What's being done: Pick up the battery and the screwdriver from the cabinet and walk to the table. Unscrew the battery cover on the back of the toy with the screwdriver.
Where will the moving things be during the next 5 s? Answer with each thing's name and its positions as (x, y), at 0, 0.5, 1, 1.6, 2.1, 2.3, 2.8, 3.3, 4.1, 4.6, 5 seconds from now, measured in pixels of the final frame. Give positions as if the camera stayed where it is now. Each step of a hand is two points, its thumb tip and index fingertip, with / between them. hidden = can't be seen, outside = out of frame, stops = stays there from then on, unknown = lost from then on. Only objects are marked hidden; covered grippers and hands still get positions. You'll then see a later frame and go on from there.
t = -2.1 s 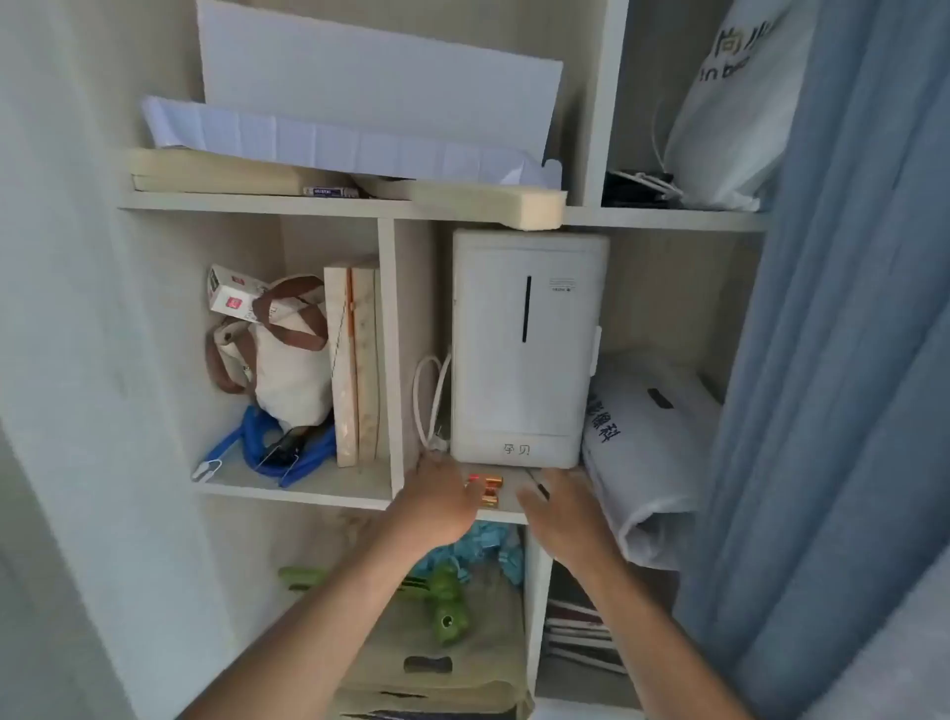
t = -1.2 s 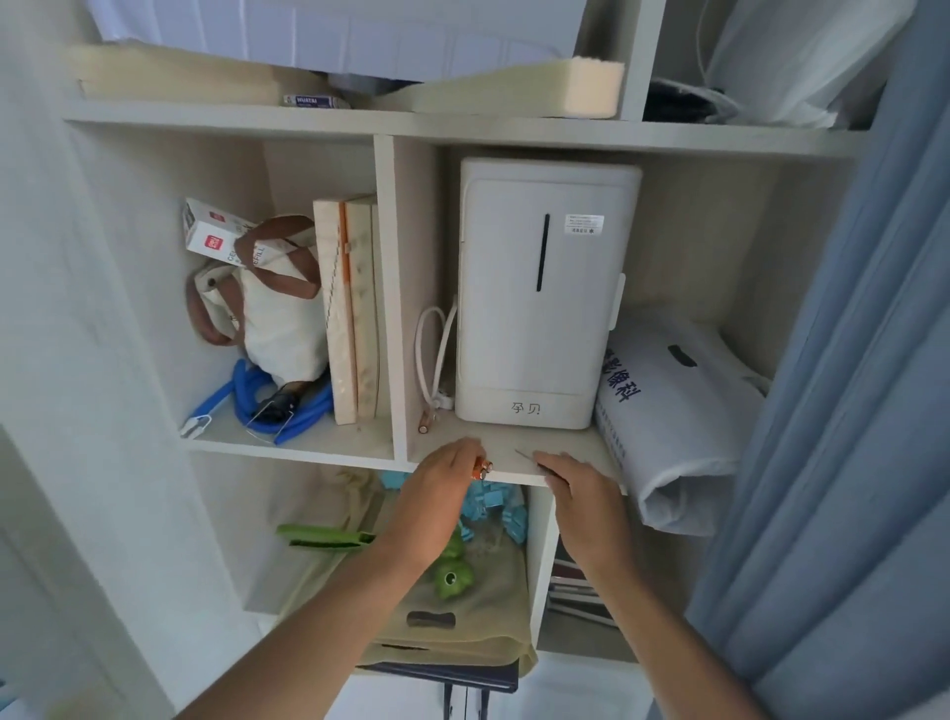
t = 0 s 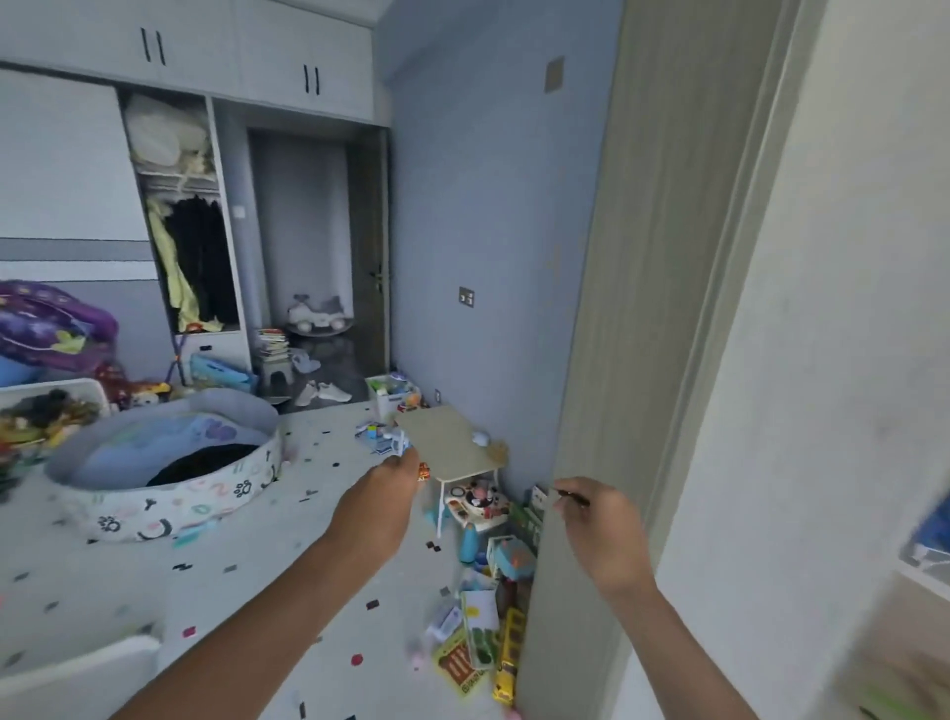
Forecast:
small black screwdriver: (573, 496) (456, 395) (423, 353) (430, 343) (444, 359) (448, 372) (460, 415) (468, 432) (475, 433) (477, 424) (475, 425)
orange-red battery: (423, 468) (369, 391) (368, 348) (399, 339) (427, 354) (434, 368) (452, 418) (459, 446) (458, 447) (470, 441) (470, 441)
orange-red battery: (423, 472) (369, 393) (367, 349) (399, 339) (426, 354) (433, 368) (451, 418) (458, 446) (456, 447) (467, 440) (467, 440)
orange-red battery: (422, 477) (368, 398) (367, 353) (398, 341) (425, 356) (432, 370) (450, 420) (457, 449) stops
left hand: (392, 492)/(407, 465) (348, 409)/(358, 389) (361, 360)/(362, 348) (396, 342)/(396, 342) (425, 355)/(425, 357) (433, 368)/(432, 371) (450, 418)/(450, 420) (449, 443)/(457, 446) (454, 447)/(466, 441) (472, 434)/(482, 427) (478, 436)/(483, 432)
right hand: (569, 503)/(550, 490) (460, 398)/(447, 394) (425, 357)/(418, 353) (429, 346)/(427, 343) (444, 362)/(443, 361) (448, 375)/(449, 374) (459, 418)/(460, 415) (468, 437)/(469, 433) (477, 436)/(478, 437) (480, 427)/(480, 426) (481, 425)/(477, 426)

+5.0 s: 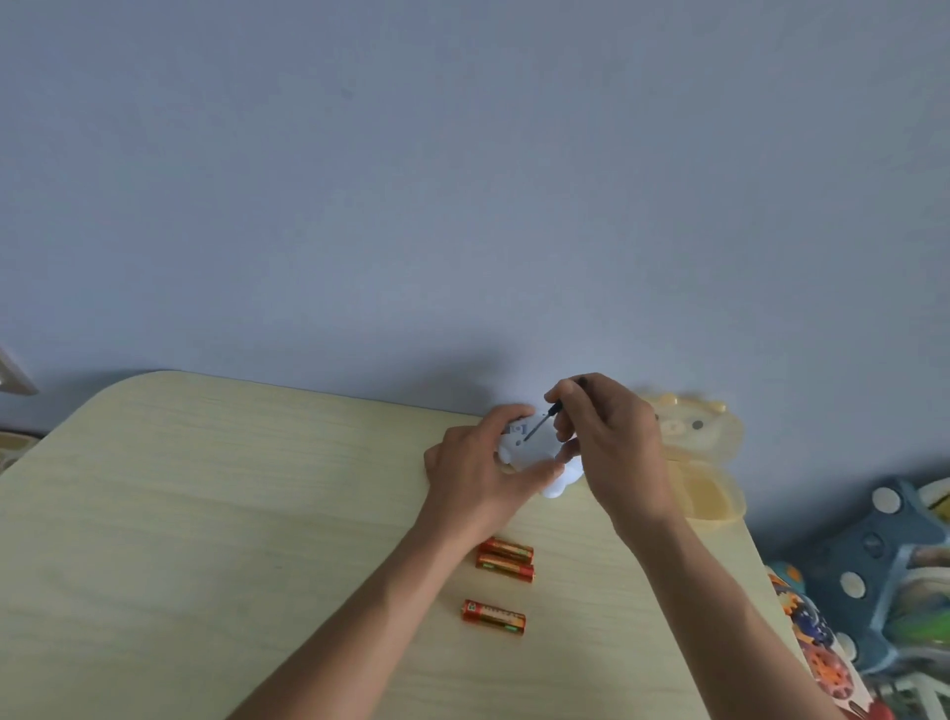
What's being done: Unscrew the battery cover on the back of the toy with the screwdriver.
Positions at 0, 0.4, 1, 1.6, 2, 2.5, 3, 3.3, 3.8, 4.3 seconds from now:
small black screwdriver: (552, 411) (541, 403) (535, 396) (535, 393) (539, 396) (533, 392) (649, 494) (648, 597) (645, 614) (645, 614)
right hand: (570, 389)/(551, 407) (556, 383)/(539, 401) (538, 375)/(529, 371) (537, 380)/(533, 353) (539, 380)/(537, 343) (535, 384)/(533, 377) (658, 500)/(666, 493) (662, 662)/(647, 635) (601, 475)/(574, 446) (570, 430)/(506, 424)

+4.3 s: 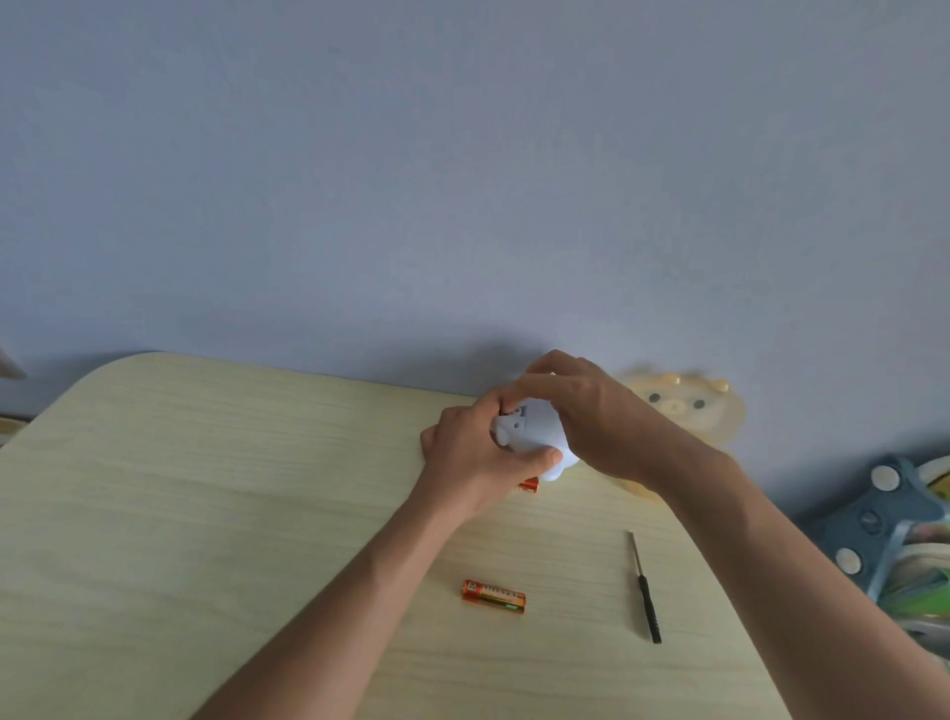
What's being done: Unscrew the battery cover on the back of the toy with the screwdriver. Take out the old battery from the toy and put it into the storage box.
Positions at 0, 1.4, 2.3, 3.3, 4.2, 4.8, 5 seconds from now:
light blue battery cover: (542, 425) (666, 547) (681, 577) stops
dark blue battery: hidden (546, 416) (540, 414) (543, 419) (578, 392) (663, 470) hidden
left hand: (556, 444)/(527, 399) (561, 460)/(532, 395) (556, 457)/(530, 400) (553, 463)/(534, 402) (559, 459)/(533, 397) (541, 462)/(528, 395) (543, 460)/(525, 394)
right hand: (570, 410)/(506, 405) (629, 534)/(633, 505) (572, 410)/(526, 397) (555, 402)/(522, 404) (568, 390)/(568, 379) (650, 448)/(655, 438) (640, 452)/(644, 444)

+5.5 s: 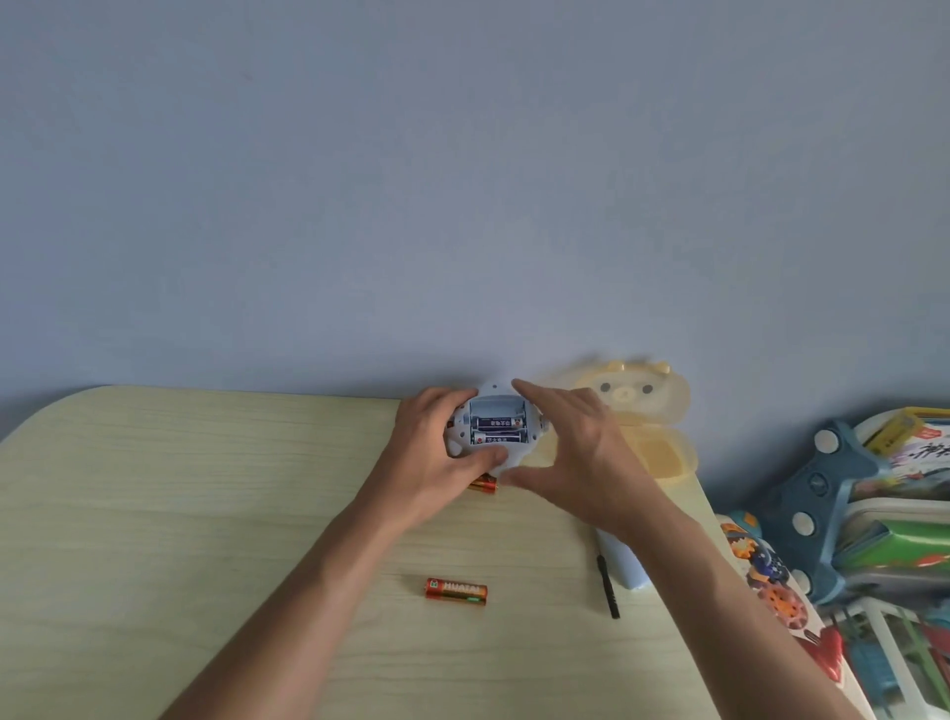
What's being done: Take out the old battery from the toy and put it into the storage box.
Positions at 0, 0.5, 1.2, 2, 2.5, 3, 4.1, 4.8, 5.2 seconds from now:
light blue animal toy: (496, 428) (502, 435) (506, 441) (503, 435) (494, 440) (495, 434) (479, 440) stops
dark blue battery: (497, 423) (501, 427) (499, 431) (491, 420) (503, 428) (598, 416) hidden hidden (602, 452)
dark blue battery: (497, 438) (500, 438) (500, 440) (498, 438) (490, 445) (492, 441) (490, 444) (476, 443) (489, 442)
left hand: (501, 448)/(476, 389) (505, 448)/(516, 404) (506, 446)/(518, 426) (511, 447)/(515, 405) (508, 460)/(494, 396) stops
right hand: (499, 478)/(518, 382) (495, 467)/(509, 405) (492, 470)/(509, 421) (520, 457)/(498, 399) (508, 436)/(509, 428) (613, 416)/(603, 418) (512, 441)/(476, 440) (487, 438)/(483, 450) (480, 440)/(476, 443)

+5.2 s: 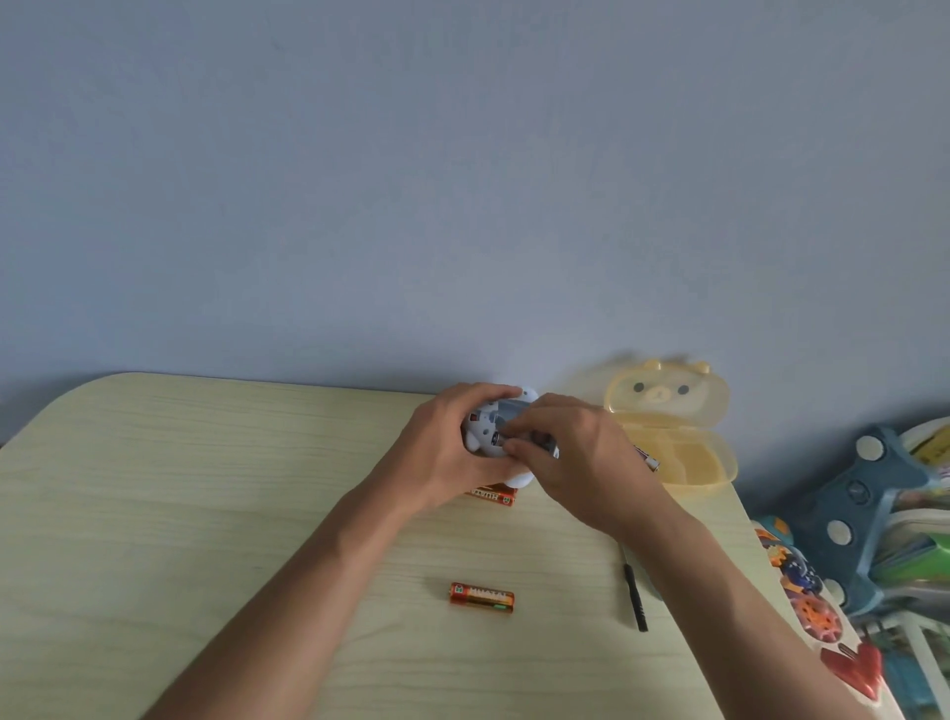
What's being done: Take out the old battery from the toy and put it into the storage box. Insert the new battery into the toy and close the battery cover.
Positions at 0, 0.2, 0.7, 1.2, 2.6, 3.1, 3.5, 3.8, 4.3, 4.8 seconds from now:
orange-red battery: (497, 490) (497, 490) (497, 490) (497, 490) (499, 479) (553, 395) (506, 398) stops
dark blue battery: (520, 441) (514, 439) (620, 404) (647, 442) (652, 453) stops
left hand: (527, 464)/(522, 391) (525, 468)/(523, 392) (526, 461)/(523, 389) (520, 456)/(514, 386) (521, 444)/(506, 375) (512, 444)/(506, 381) (518, 442)/(505, 380) (517, 442)/(505, 378) (516, 446)/(510, 393) (519, 442)/(505, 379)
right hand: (508, 438)/(503, 441) (506, 436)/(506, 432) (622, 381)/(620, 387) (643, 426)/(646, 429) (501, 505)/(535, 494) (569, 405)/(543, 383) (510, 409)/(502, 394) (515, 408)/(505, 392) (503, 402)/(493, 396) (516, 405)/(498, 397)

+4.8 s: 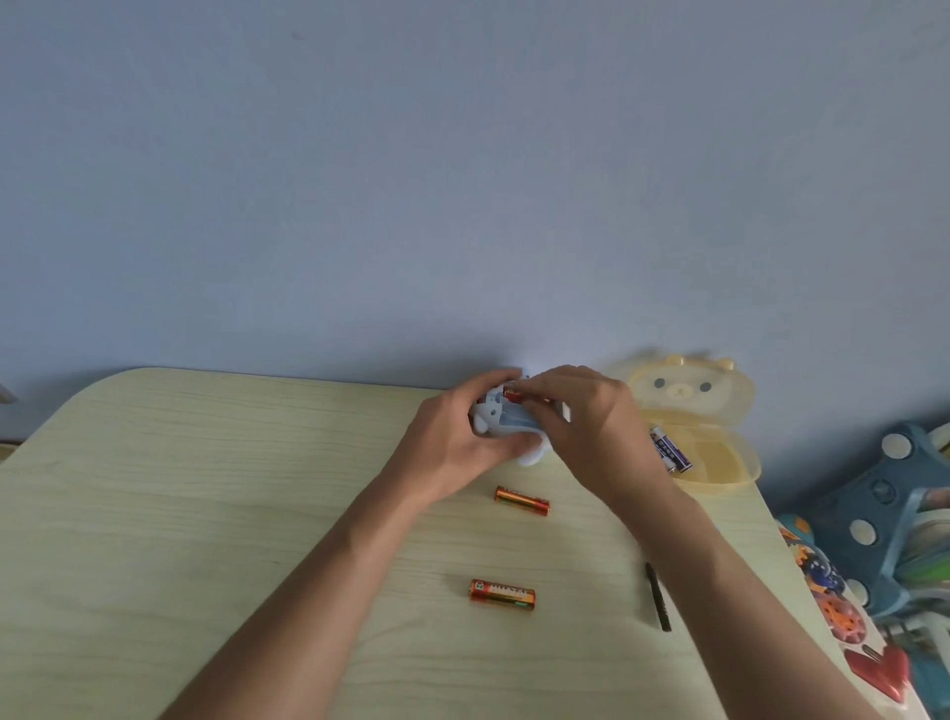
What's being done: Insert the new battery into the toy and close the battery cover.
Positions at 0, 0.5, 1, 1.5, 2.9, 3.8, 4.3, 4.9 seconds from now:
orange-red battery: (521, 500) (522, 502) (547, 410) (529, 415) (528, 422) (508, 408) (507, 408) (531, 419)
orange-red battery: (502, 594) (502, 594) (502, 594) (502, 594) (504, 584) (524, 413) (515, 428) (525, 428)
left hand: (538, 439)/(523, 375) (542, 442)/(519, 367) (524, 449)/(522, 384) (537, 447)/(519, 383) (531, 447)/(516, 390) (535, 448)/(533, 387) (531, 447)/(524, 396) (534, 447)/(526, 386)
right hand: (535, 401)/(516, 394) (526, 512)/(521, 495) (565, 418)/(555, 409) (550, 427)/(543, 422) (487, 596)/(463, 578) (535, 422)/(524, 411) (525, 426)/(513, 433) (576, 447)/(571, 432)

